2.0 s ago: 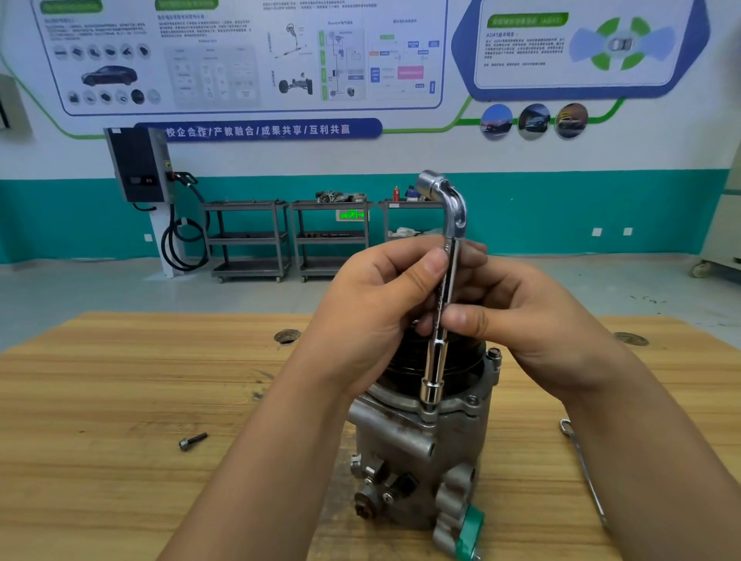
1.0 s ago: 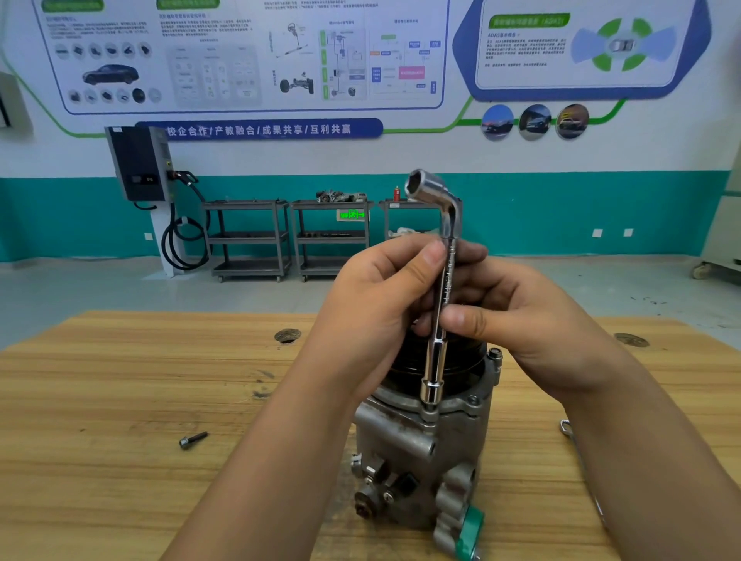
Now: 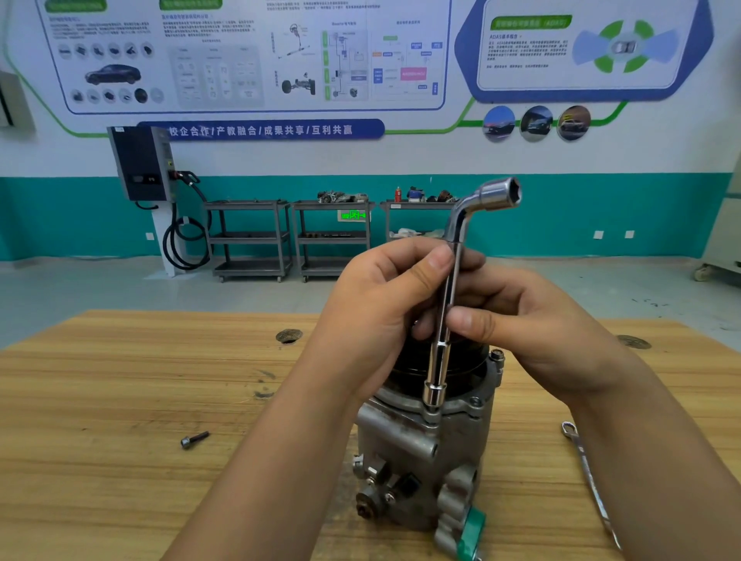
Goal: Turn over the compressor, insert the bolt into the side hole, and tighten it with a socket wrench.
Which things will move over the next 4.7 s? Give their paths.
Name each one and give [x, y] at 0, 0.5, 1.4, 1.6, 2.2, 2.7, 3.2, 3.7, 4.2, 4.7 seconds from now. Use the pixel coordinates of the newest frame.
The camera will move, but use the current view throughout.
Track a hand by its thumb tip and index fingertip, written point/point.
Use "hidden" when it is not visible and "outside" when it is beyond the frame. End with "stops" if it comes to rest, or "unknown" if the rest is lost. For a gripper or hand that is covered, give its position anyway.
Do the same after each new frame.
left hand: [458, 248]/[487, 266] [463, 254]/[482, 253] [453, 237]/[495, 255] [473, 258]/[493, 256] [453, 239]/[495, 271] [474, 256]/[459, 258] [451, 247]/[484, 260] [481, 261]/[473, 262] [455, 242]/[497, 267] [472, 254]/[482, 262]
right hand: [445, 315]/[413, 302] [428, 339]/[413, 299] [448, 323]/[425, 294] [436, 325]/[422, 298] [449, 316]/[420, 304] [420, 329]/[414, 290] [445, 313]/[416, 303] [428, 329]/[414, 296] [451, 316]/[419, 300] [429, 328]/[414, 298]

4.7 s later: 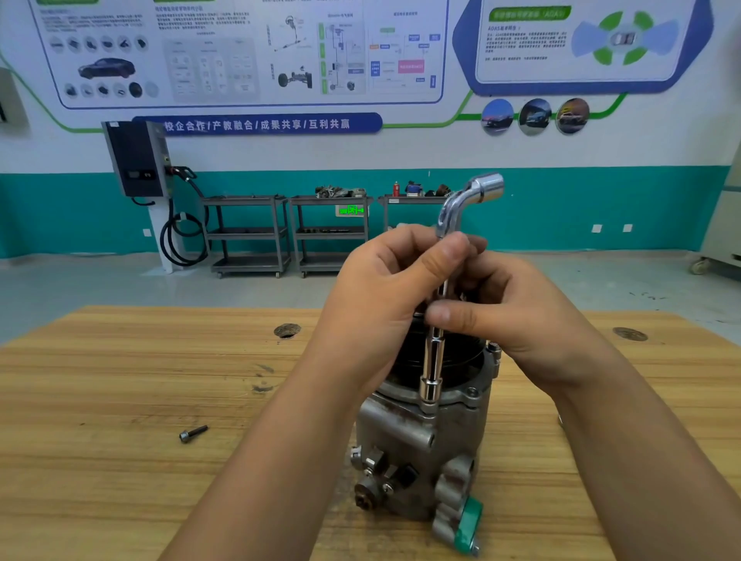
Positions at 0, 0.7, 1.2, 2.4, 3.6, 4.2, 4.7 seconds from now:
left hand: [469, 244]/[479, 252] [471, 242]/[462, 245] [453, 229]/[482, 256] [455, 223]/[488, 237] [444, 184]/[480, 218] [511, 169]/[412, 197] [506, 184]/[459, 233]
right hand: [425, 318]/[410, 289] [425, 325]/[410, 294] [443, 307]/[408, 301] [440, 314]/[421, 298] [430, 311]/[417, 294] [424, 320]/[415, 298] [417, 334]/[412, 326]

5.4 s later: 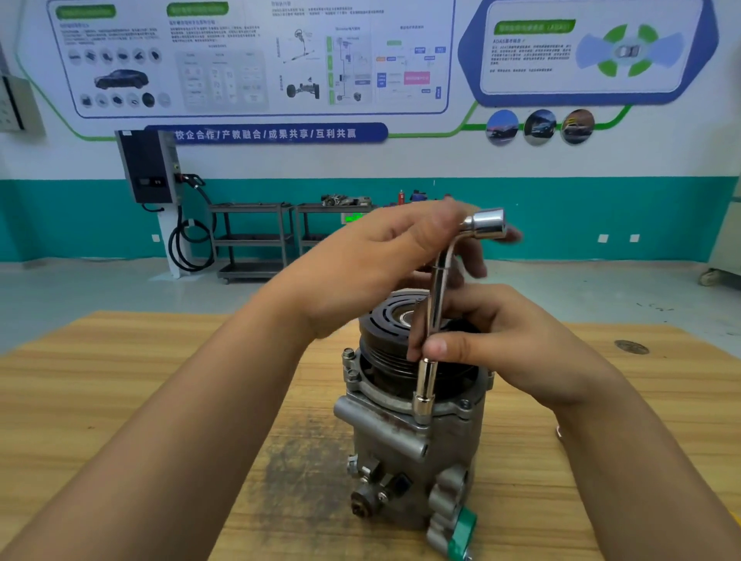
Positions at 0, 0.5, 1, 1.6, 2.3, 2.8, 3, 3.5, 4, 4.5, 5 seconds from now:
L-shaped chrome socket wrench: [437, 303] [438, 307] [441, 306] [507, 247] [517, 273] [486, 285] [486, 286] [480, 294] [481, 300] stops
short steel bolt: hidden [202, 437] [229, 430] [487, 395] hidden hidden hidden hidden hidden hidden hidden
left hand: [463, 205]/[499, 241] [211, 424]/[193, 398] [228, 423]/[226, 414] [477, 409]/[482, 385] [454, 413]/[466, 377] [488, 315]/[469, 301] [511, 271]/[491, 258] [504, 267]/[505, 267] [496, 272]/[505, 280] [510, 282]/[497, 285] [487, 270]/[493, 280]
right hand: [415, 350]/[403, 337] [420, 337]/[413, 338] [425, 326]/[414, 330] [498, 258]/[476, 235] [507, 282]/[494, 260] [468, 292]/[466, 276] [464, 295]/[460, 273] [448, 315]/[440, 273] [480, 314]/[449, 286] [458, 324]/[448, 295] [468, 325]/[446, 299]

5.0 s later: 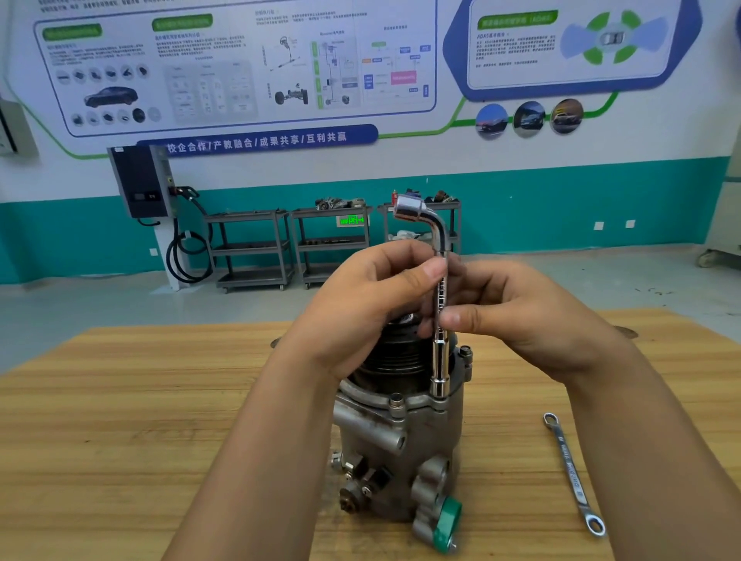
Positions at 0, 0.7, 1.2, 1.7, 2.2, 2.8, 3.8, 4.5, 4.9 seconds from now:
L-shaped chrome socket wrench: [441, 294] [443, 291] [439, 298] [447, 298] [441, 300] [440, 297] [440, 302] [439, 296] [376, 294]
left hand: [447, 265]/[456, 274] [467, 298]/[455, 290] [445, 278]/[475, 280] [454, 274]/[453, 284] [457, 271]/[447, 278] [444, 276]/[450, 285] [462, 269]/[453, 284] [421, 195]/[463, 231] [328, 188]/[399, 243]
right hand: [433, 318]/[411, 294] [416, 329]/[396, 283] [433, 326]/[408, 296] [423, 331]/[406, 311] [429, 324]/[417, 315] [432, 313]/[404, 302] [432, 321]/[412, 311] [424, 327]/[402, 286] [402, 328]/[372, 314]

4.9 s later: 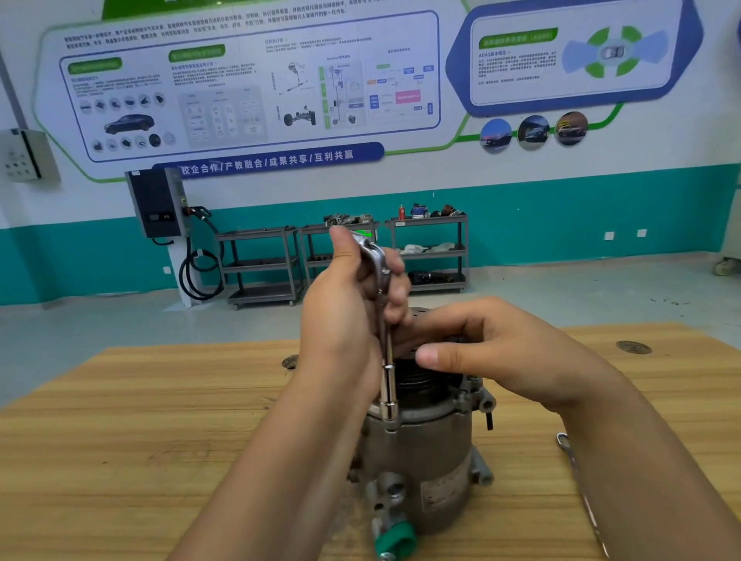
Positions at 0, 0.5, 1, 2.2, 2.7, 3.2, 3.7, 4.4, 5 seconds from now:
L-shaped chrome socket wrench: [384, 320] [350, 302] [374, 325] [408, 330] [409, 324] [408, 327] [402, 327] [443, 320] [449, 315]
gray metal compressor: [417, 431] [418, 425] [423, 429] [426, 431] [424, 432] [427, 434] [425, 433] [432, 434] [431, 434]
left hand: [338, 220]/[405, 272] [334, 212]/[347, 272] [315, 221]/[370, 288] [425, 233]/[424, 252] [414, 253]/[456, 230] [435, 206]/[414, 273] [416, 236]/[384, 274] [454, 221]/[437, 276] [451, 213]/[459, 244]
right hand: [411, 353]/[382, 339] [412, 324]/[399, 319] [421, 316]/[407, 321] [415, 343]/[403, 346] [414, 334]/[405, 342] [415, 329]/[402, 340] [411, 333]/[400, 337] [437, 315]/[423, 304] [455, 350]/[429, 342]

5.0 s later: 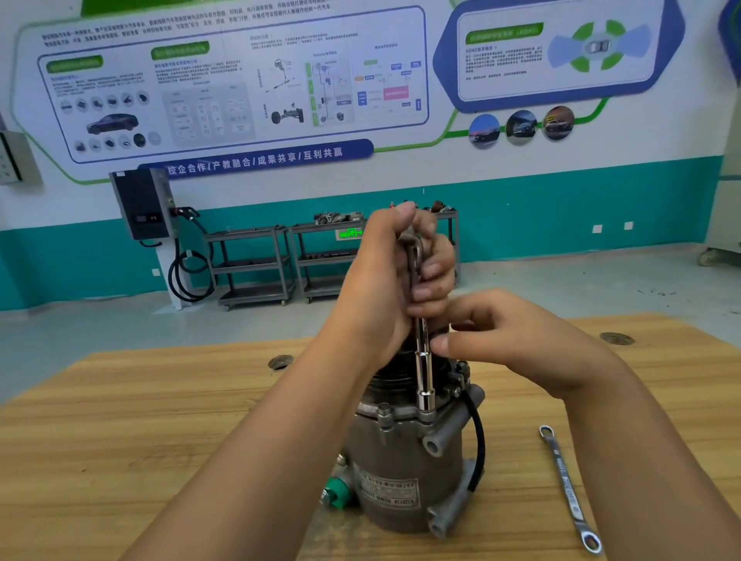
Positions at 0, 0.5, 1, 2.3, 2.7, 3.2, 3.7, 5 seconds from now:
L-shaped chrome socket wrench: [419, 312] [422, 306] [415, 319] [319, 290] [376, 353] [397, 339] [386, 336] [342, 370]
gray metal compressor: [408, 431] [409, 431] [413, 434] [432, 443] [438, 447] [432, 448] [431, 447] [428, 454]
left hand: [419, 208]/[428, 240] [381, 203]/[435, 234] [364, 201]/[420, 241] [258, 167]/[293, 209] [325, 229]/[367, 291] [362, 199]/[384, 277] [419, 234]/[390, 269] [284, 244]/[309, 304]
right hand: [429, 347]/[405, 340] [413, 347]/[393, 342] [439, 312]/[411, 309] [417, 349]/[393, 314] [412, 344]/[389, 318] [407, 342]/[393, 323] [409, 338]/[392, 320] [403, 332]/[386, 320]

